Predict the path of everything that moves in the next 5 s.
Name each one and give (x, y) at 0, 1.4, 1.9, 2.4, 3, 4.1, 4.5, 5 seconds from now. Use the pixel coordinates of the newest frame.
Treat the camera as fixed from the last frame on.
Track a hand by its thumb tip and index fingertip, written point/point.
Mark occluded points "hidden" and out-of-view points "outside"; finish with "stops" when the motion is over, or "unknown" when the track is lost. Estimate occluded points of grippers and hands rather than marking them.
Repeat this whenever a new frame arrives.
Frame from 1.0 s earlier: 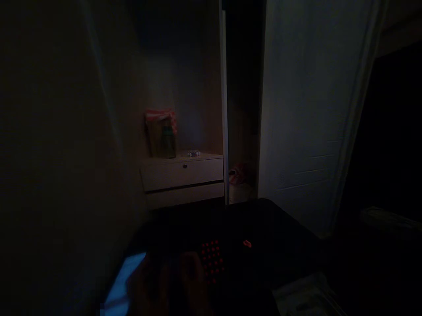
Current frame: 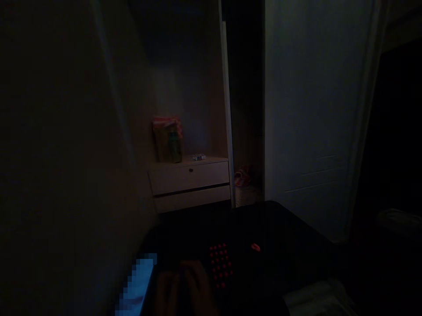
right hand: (188, 271)/(181, 266) (187, 271)/(185, 268) (189, 275)/(184, 271) (191, 269)/(187, 267) (189, 274)/(184, 273) stops

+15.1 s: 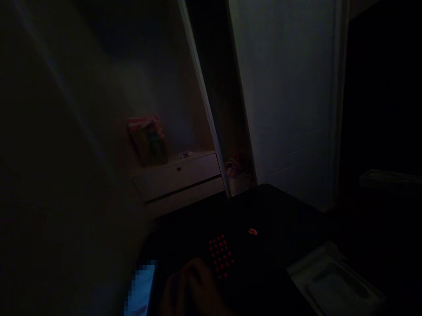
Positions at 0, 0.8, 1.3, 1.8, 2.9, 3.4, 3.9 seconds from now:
right hand: (189, 274)/(182, 274) (188, 276)/(183, 275) (189, 277)/(184, 275) (189, 276)/(184, 274) (192, 277)/(186, 271) (190, 278)/(184, 275) (188, 272)/(185, 262)

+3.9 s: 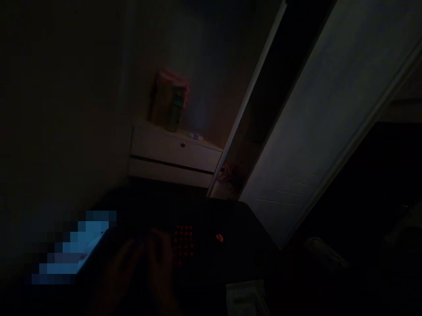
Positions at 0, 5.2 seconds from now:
dark blue cloth: (139, 248) (156, 238)
right hand: (151, 243)/(151, 233) (158, 239)/(160, 236)

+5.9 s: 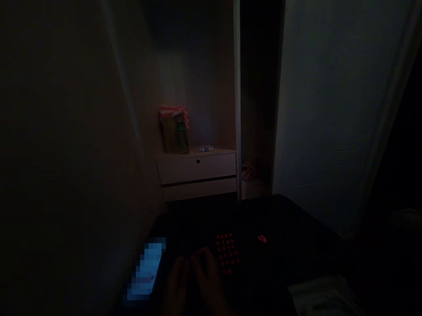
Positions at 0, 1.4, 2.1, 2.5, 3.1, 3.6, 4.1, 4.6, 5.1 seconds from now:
dark blue cloth: (189, 263) (196, 257) (191, 262) stops
right hand: (194, 256)/(193, 259) (196, 260)/(194, 255) (197, 256)/(196, 252) (196, 257)/(193, 255) (195, 257)/(193, 256) (197, 254)/(193, 256) (197, 254)/(193, 258) (197, 253)/(192, 257) (197, 257)/(196, 251)

